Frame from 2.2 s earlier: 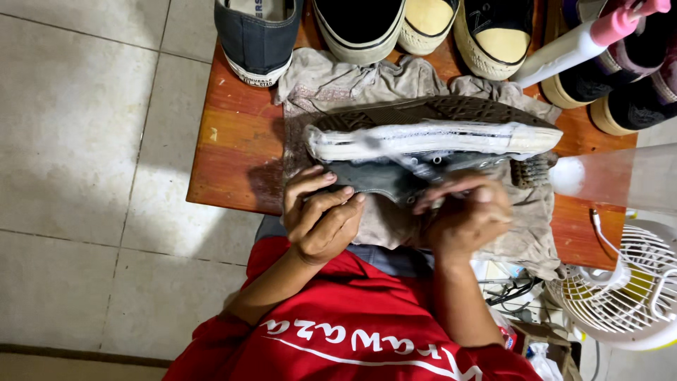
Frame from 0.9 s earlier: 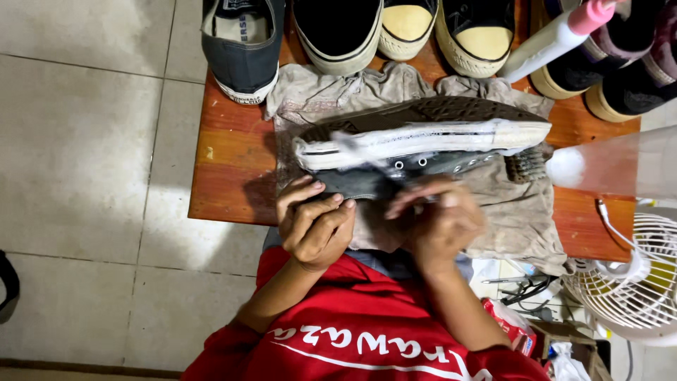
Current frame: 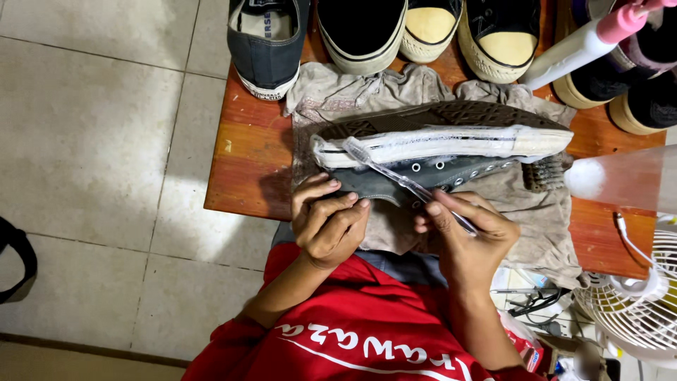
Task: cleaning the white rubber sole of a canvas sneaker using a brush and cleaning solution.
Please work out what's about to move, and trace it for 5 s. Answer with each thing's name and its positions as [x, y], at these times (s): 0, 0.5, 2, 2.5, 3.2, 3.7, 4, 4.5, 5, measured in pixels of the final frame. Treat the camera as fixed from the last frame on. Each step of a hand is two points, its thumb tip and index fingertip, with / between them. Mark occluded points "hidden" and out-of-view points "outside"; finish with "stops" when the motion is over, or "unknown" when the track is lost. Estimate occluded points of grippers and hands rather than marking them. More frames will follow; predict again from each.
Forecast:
clear plastic toothbrush: [407, 184] [411, 187] [408, 179] [387, 182] [382, 173] [417, 169] [379, 176] [387, 172] [409, 167]
right hand: [417, 206]/[429, 194] [435, 205]/[438, 195] [448, 206]/[441, 192] [424, 196]/[414, 188] [405, 200]/[398, 180] [430, 194]/[433, 174] [399, 197]/[393, 179] [400, 197]/[398, 179] [424, 191]/[424, 171]

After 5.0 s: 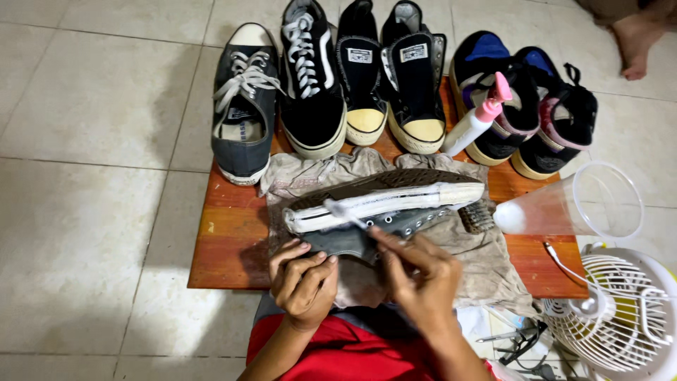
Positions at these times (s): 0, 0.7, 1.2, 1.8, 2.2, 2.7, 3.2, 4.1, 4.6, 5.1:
clear plastic toothbrush: [366, 226] [339, 233] [346, 234] [370, 225] [380, 223] [356, 232] [342, 240] [380, 218] [366, 233] [358, 235]
right hand: [382, 245]/[378, 228] [360, 249]/[355, 233] [363, 251]/[357, 235] [386, 244]/[382, 227] [393, 242]/[388, 225] [378, 250]/[373, 230] [365, 254]/[360, 237] [383, 240]/[375, 231] [386, 250]/[378, 237] [371, 254]/[363, 245]

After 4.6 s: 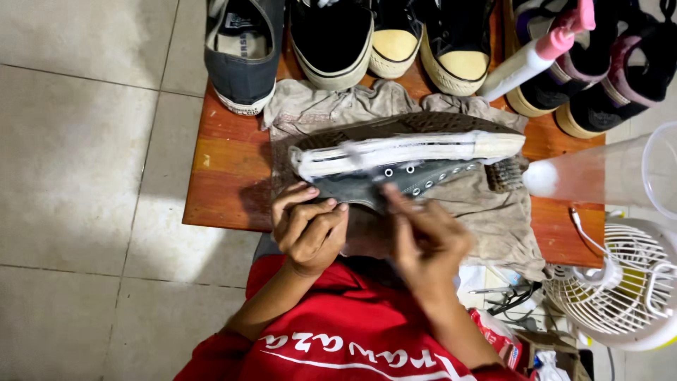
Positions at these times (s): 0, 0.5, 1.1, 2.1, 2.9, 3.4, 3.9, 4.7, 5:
clear plastic toothbrush: [381, 182] [371, 183] [418, 174] [412, 171] [424, 171] [456, 172] [410, 187] [426, 186] [487, 175]
left hand: [344, 196]/[346, 215] [341, 195]/[343, 215] [343, 197]/[347, 215] [342, 196]/[342, 215] [338, 194]/[342, 212] [341, 190]/[351, 200] [344, 190]/[349, 204] [343, 188]/[349, 201] [394, 204]/[413, 209]
right hand: [401, 202]/[394, 187] [383, 205]/[376, 195] [431, 199]/[424, 191] [419, 200]/[410, 193] [426, 198]/[419, 186] [454, 198]/[453, 187] [443, 208]/[430, 215] [451, 208]/[445, 199] [494, 204]/[482, 203]

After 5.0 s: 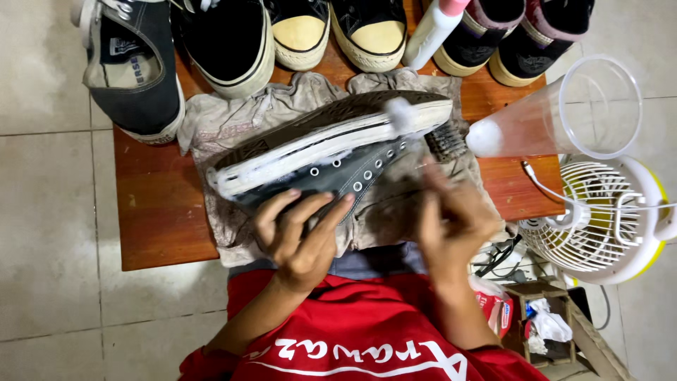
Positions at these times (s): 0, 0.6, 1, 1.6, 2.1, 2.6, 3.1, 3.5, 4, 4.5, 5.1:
gray canvas sneaker without laces: [331, 149] [332, 149] [331, 150] [328, 152] [327, 154] [331, 153] [319, 131] [317, 138] [316, 144] [316, 146] [319, 150]
clear plastic toothbrush: [421, 150] [382, 165] [405, 153] [399, 161] [408, 159] [380, 172] [409, 145] [362, 160] [422, 136] [374, 164] [395, 159]
left hand: [328, 204]/[348, 205] [330, 197]/[357, 197] [330, 198]/[355, 200] [324, 201]/[354, 201] [319, 202]/[356, 200] [319, 202]/[356, 198] [310, 168]/[331, 174] [300, 171]/[320, 186] [308, 179]/[321, 189] [304, 176]/[322, 186] [299, 187]/[336, 181]
right hand: [435, 179]/[422, 181] [390, 192]/[382, 181] [402, 185]/[397, 174] [406, 189]/[396, 181] [420, 186]/[411, 171] [393, 195]/[383, 188] [415, 171]/[416, 155] [380, 181]/[376, 167] [423, 165]/[417, 159] [387, 184]/[382, 175] [417, 182]/[413, 175]

